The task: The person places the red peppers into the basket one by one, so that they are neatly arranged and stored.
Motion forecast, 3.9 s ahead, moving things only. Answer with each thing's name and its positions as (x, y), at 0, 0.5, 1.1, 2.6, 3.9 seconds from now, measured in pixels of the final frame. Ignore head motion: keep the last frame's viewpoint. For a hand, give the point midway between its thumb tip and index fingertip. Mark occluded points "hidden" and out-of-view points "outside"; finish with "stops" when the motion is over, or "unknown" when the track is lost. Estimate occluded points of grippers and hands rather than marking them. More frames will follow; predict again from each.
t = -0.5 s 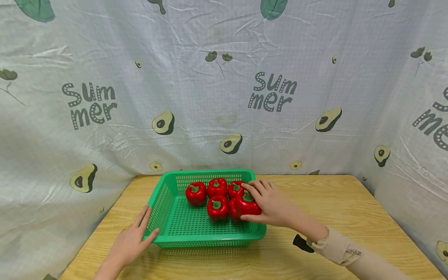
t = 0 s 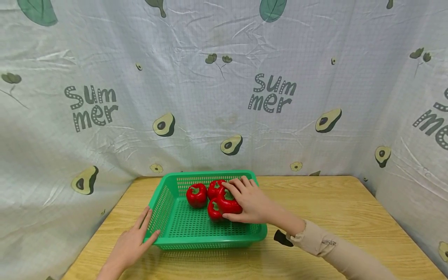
red bell pepper: (230, 201) (216, 202) (203, 205) (196, 212) (196, 214)
right hand: (219, 199) (205, 203) (192, 204) (186, 215) (189, 213)

